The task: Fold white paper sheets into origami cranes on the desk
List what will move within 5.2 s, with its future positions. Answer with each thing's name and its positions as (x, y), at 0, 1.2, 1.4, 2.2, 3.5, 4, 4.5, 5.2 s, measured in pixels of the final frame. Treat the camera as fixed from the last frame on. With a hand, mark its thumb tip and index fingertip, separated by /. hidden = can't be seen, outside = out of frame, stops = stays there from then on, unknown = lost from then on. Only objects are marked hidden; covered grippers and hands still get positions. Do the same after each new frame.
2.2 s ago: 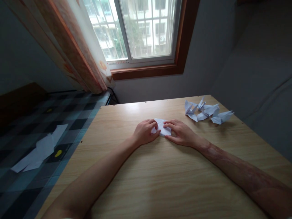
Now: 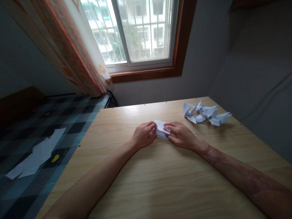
partly folded white paper: (161, 129) (161, 128) (161, 128) (162, 128) (162, 130) (162, 131) (165, 136) (164, 135)
right hand: (167, 135)/(163, 131) (168, 137)/(163, 130) (168, 138)/(163, 128) (165, 134)/(164, 128) (164, 141)/(163, 133) (168, 136)/(164, 135) (168, 132)/(166, 126) (168, 132)/(169, 130)

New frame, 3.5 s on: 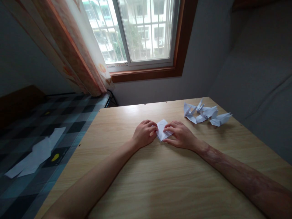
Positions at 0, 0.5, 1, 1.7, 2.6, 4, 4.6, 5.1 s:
partly folded white paper: (162, 130) (162, 131) (165, 136) (164, 134) (164, 134) (163, 140) (163, 135) (162, 134)
left hand: (156, 131)/(158, 132) (154, 130)/(159, 130) (158, 130)/(159, 130) (160, 133)/(160, 129) (157, 128)/(158, 130) (157, 134)/(160, 130) (162, 141)/(159, 135) (156, 134)/(161, 127)
right hand: (164, 141)/(163, 132) (168, 135)/(164, 135) (168, 132)/(166, 126) (168, 131)/(169, 129) (167, 130)/(172, 135) (168, 134)/(159, 133) (170, 132)/(161, 129) (168, 134)/(159, 127)

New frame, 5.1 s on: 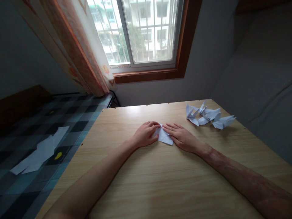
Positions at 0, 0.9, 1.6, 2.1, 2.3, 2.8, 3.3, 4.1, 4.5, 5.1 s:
partly folded white paper: (164, 135) (163, 134) (164, 135) (165, 134) (165, 134) (163, 133) (162, 132) (162, 132) (159, 134) (157, 137)
left hand: (158, 135)/(163, 128) (158, 134)/(161, 125) (158, 134)/(162, 125) (158, 134)/(161, 125) (159, 134)/(161, 125) (163, 141)/(159, 130) (159, 133)/(157, 124) (158, 129)/(159, 126) stops
right hand: (170, 135)/(161, 128) (168, 141)/(161, 129) (168, 144)/(161, 130) (176, 148)/(167, 139) (174, 144)/(169, 143) (169, 137)/(164, 134) (169, 136)/(162, 134) (168, 138)/(162, 134) (168, 138)/(162, 135) (166, 144)/(157, 138)

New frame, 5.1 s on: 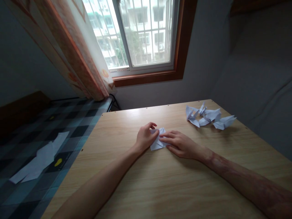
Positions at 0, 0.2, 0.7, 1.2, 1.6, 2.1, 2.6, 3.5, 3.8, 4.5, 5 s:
partly folded white paper: (158, 139) (158, 140) (161, 137) (165, 138) (167, 134) (165, 134) (164, 135) (165, 135) (165, 135) (166, 134) (163, 137)
left hand: (158, 130)/(157, 127) (157, 130)/(157, 126) (158, 131)/(158, 124) (162, 134)/(159, 125) (162, 139)/(167, 140) (155, 135)/(161, 137) (159, 135)/(160, 136) (161, 138)/(159, 140) (160, 139)/(159, 138) (159, 137)/(161, 139) (156, 133)/(158, 129)
right hand: (168, 147)/(158, 141) (167, 147)/(158, 142) (169, 139)/(164, 139) (169, 136)/(167, 131) (173, 134)/(170, 121) (175, 136)/(166, 132) (170, 137)/(168, 139) (171, 134)/(167, 129) (171, 134)/(168, 129) (170, 140)/(166, 135) (170, 143)/(164, 141)

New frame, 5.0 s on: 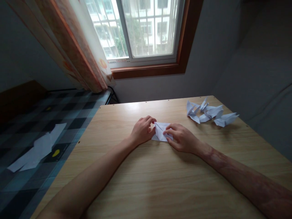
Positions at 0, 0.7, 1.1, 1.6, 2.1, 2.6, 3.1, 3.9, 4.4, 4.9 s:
partly folded white paper: (161, 132) (161, 132) (160, 133) (162, 134) (163, 135) (162, 135) (164, 135) (161, 137) stops
left hand: (154, 128)/(156, 124) (156, 127)/(156, 124) (156, 128)/(157, 126) (158, 127)/(157, 128) (159, 129)/(160, 128) (160, 129)/(160, 129) (162, 132)/(164, 127) (161, 129)/(161, 131) stops
right hand: (168, 139)/(163, 136) (165, 140)/(158, 129) (166, 138)/(160, 131) (166, 138)/(161, 130) (165, 139)/(159, 126) (165, 141)/(158, 130) (166, 138)/(159, 131) (167, 135)/(164, 130) (168, 132)/(165, 131) (169, 130)/(167, 130)

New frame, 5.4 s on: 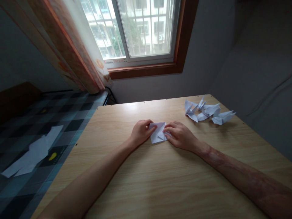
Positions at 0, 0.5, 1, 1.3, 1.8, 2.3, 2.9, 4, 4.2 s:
partly folded white paper: (159, 133) (158, 132) (159, 132) (159, 133) (163, 133) (160, 132) (165, 132) stops
left hand: (156, 127)/(154, 128) (153, 126)/(151, 127) (159, 132)/(158, 129) (154, 130)/(159, 129) (158, 134)/(158, 133) (156, 126)/(157, 121) (156, 128)/(157, 124) (157, 130)/(156, 132) (158, 129)/(157, 131)
right hand: (166, 135)/(163, 134) (165, 138)/(161, 134) (165, 138)/(161, 134) (165, 139)/(160, 133) (166, 137)/(162, 131) (164, 140)/(160, 133) (165, 138)/(162, 128) (168, 134)/(163, 133) (168, 133)/(161, 131)

